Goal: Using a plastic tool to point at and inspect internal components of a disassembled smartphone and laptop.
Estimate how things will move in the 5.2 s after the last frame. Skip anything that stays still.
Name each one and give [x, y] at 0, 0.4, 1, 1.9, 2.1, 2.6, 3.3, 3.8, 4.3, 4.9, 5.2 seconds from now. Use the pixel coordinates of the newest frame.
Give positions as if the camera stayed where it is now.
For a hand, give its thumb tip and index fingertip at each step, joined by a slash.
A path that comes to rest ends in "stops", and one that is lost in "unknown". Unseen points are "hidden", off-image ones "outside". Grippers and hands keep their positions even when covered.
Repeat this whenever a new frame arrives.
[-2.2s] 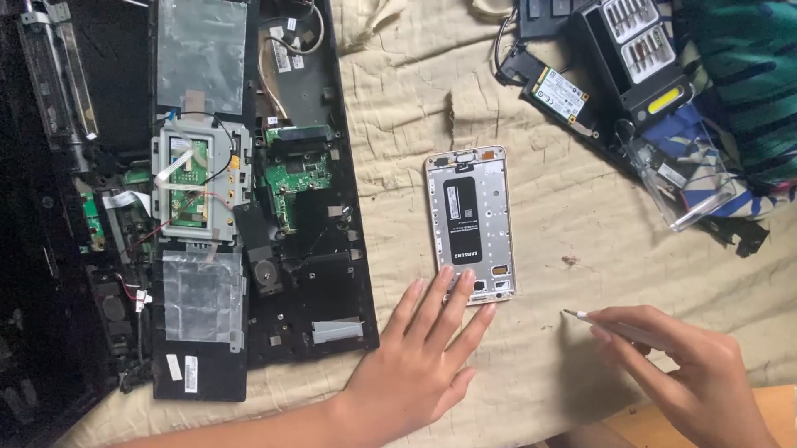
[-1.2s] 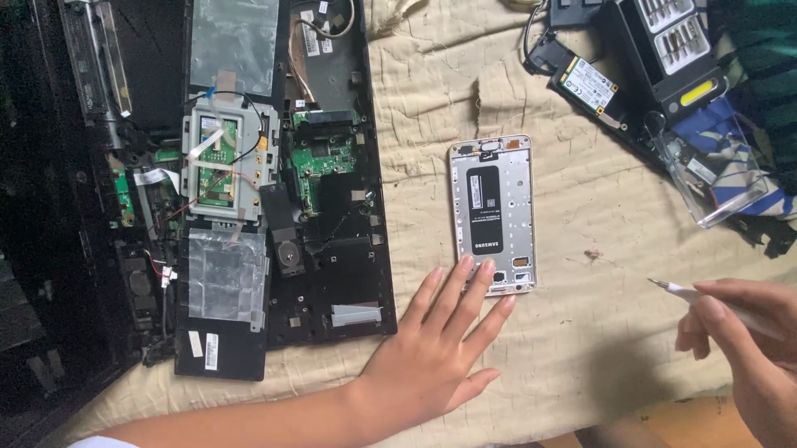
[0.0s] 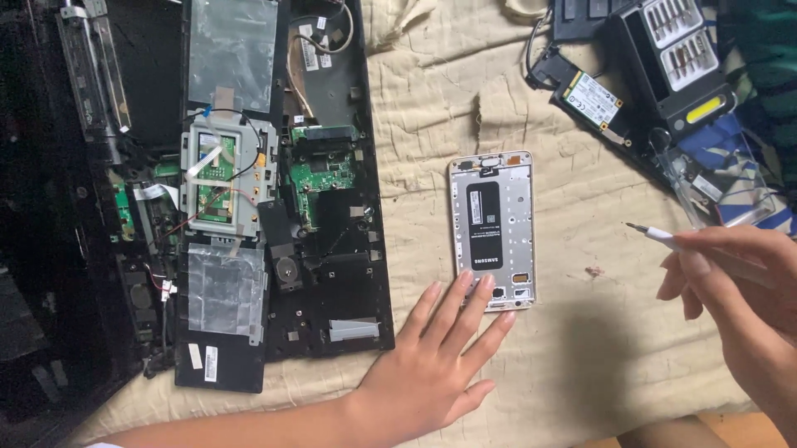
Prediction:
small white precision screwdriver: [691, 249] [628, 206] [587, 205] [575, 202] [573, 203] [574, 205] [597, 199] [593, 196] [590, 200] stops
left hand: [493, 387]/[507, 310] [489, 387]/[505, 310] [488, 385]/[504, 312] [485, 385]/[504, 310] [484, 384]/[502, 310] [476, 402]/[512, 350] [272, 292]/[281, 284] [277, 297]/[291, 290] [274, 297]/[290, 277] [267, 299]/[284, 299] [261, 302]/[284, 284]
right hand: [698, 258]/[689, 232] [643, 205]/[623, 200] [584, 206]/[567, 194] [569, 212]/[558, 194] [566, 212]/[556, 195] [569, 217]/[559, 195] [592, 206]/[581, 193] [589, 207]/[578, 191] [585, 207]/[573, 194] stops

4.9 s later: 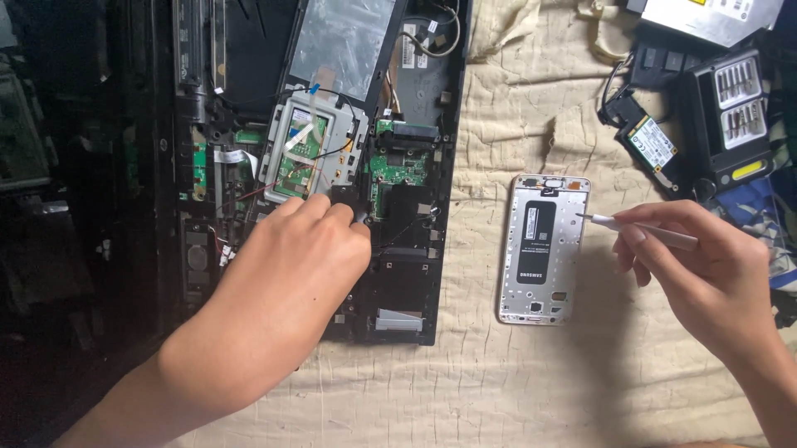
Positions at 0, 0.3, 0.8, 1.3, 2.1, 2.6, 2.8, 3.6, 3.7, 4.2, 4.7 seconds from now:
small white precision screwdriver: [635, 229] [634, 231] [631, 233] [624, 235] [624, 236] [625, 236] [625, 236] [622, 239] [622, 239] [623, 238] [638, 238]
left hand: [319, 272]/[335, 274] [312, 273]/[339, 260] [346, 277]/[342, 288] [318, 260]/[333, 264] [305, 264]/[328, 257] [345, 264]/[350, 270] [340, 259]/[354, 261] [330, 260]/[365, 259] [329, 261]/[370, 251] [301, 269]/[343, 265] [460, 266]/[461, 289]
right hand: [633, 240]/[622, 221] [629, 240]/[619, 222] [627, 244]/[613, 228] [623, 249]/[607, 235] [623, 249]/[607, 235] [622, 248]/[606, 234] [621, 248]/[607, 235] [620, 248]/[606, 235] [620, 247]/[606, 234] [618, 248]/[605, 233] [633, 246]/[622, 231]

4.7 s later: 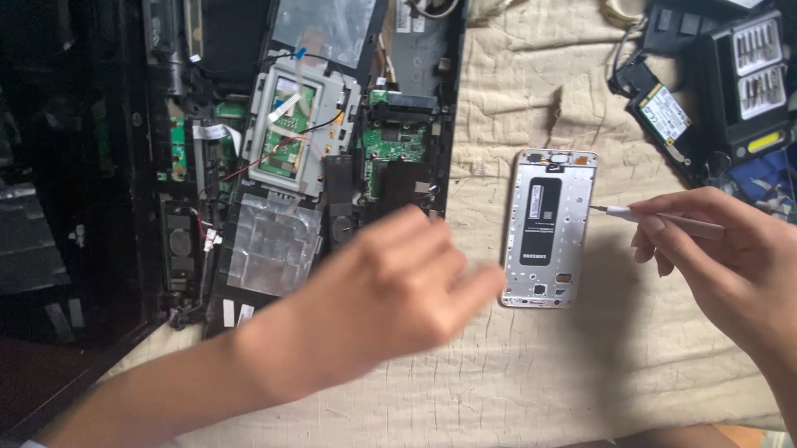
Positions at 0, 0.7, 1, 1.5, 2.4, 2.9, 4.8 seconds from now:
small white precision screwdriver: [655, 219] [589, 337] [567, 319] [561, 301] [566, 313] [582, 343] [552, 298]
left hand: [465, 252]/[466, 276] [501, 298]/[491, 295] [497, 293]/[488, 290] [495, 288]/[480, 272] [496, 281]/[460, 271] [512, 309]/[486, 309] [513, 255]/[480, 263]
right hand: [649, 227]/[638, 212] [603, 371]/[581, 336] [574, 347]/[547, 308] [572, 329]/[546, 293] [567, 325]/[556, 299] [577, 352]/[575, 328] unknown

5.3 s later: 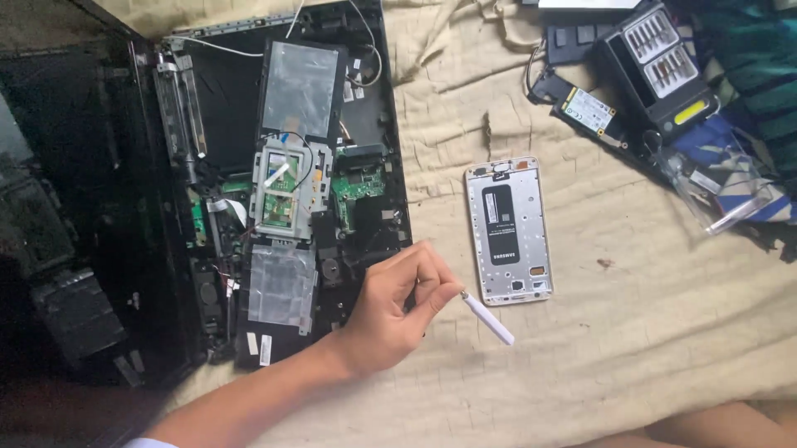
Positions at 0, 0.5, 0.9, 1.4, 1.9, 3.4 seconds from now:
small white precision screwdriver: [487, 317] [478, 289] [479, 299] [474, 282] [495, 288] [499, 290]
left hand: [455, 291]/[425, 303] [434, 267]/[400, 291] [435, 272]/[402, 298] [431, 267]/[405, 292] [446, 289]/[415, 304] [448, 296]/[405, 285]

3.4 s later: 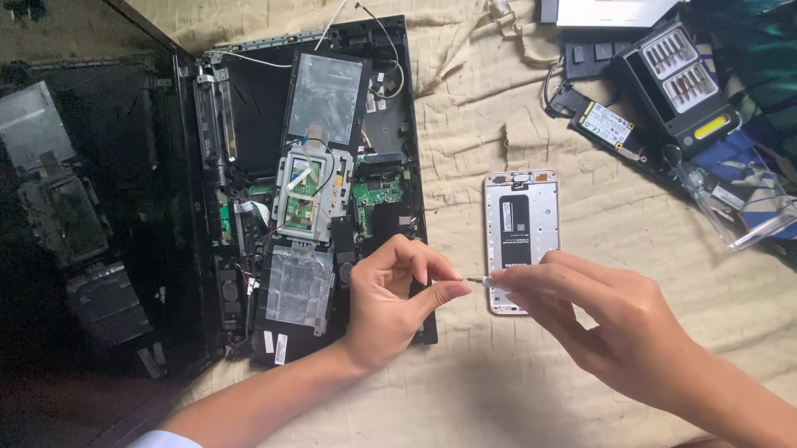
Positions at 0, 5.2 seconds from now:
left hand: [461, 293]/[419, 281] [470, 300]/[444, 286]

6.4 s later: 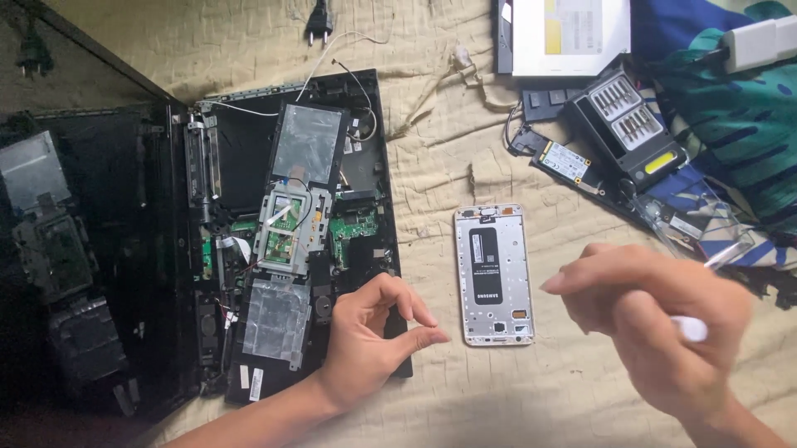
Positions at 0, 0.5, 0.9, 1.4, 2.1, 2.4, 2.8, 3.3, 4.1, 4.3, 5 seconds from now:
small white precision screwdriver: [666, 325] [547, 333] [512, 369] [498, 340] [495, 338] [492, 331] [490, 334] stops
left hand: [439, 339]/[408, 320] [441, 345]/[411, 325] [439, 338]/[414, 328] [433, 332]/[423, 337] [432, 335]/[423, 333] [436, 334]/[422, 316] stops
right hand: [637, 303]/[575, 290] [536, 311]/[485, 328] [482, 393]/[480, 369] [474, 349]/[483, 348] [469, 342]/[474, 339] [473, 337]/[478, 337] [470, 341]/[477, 341] [467, 339]/[475, 339] stops

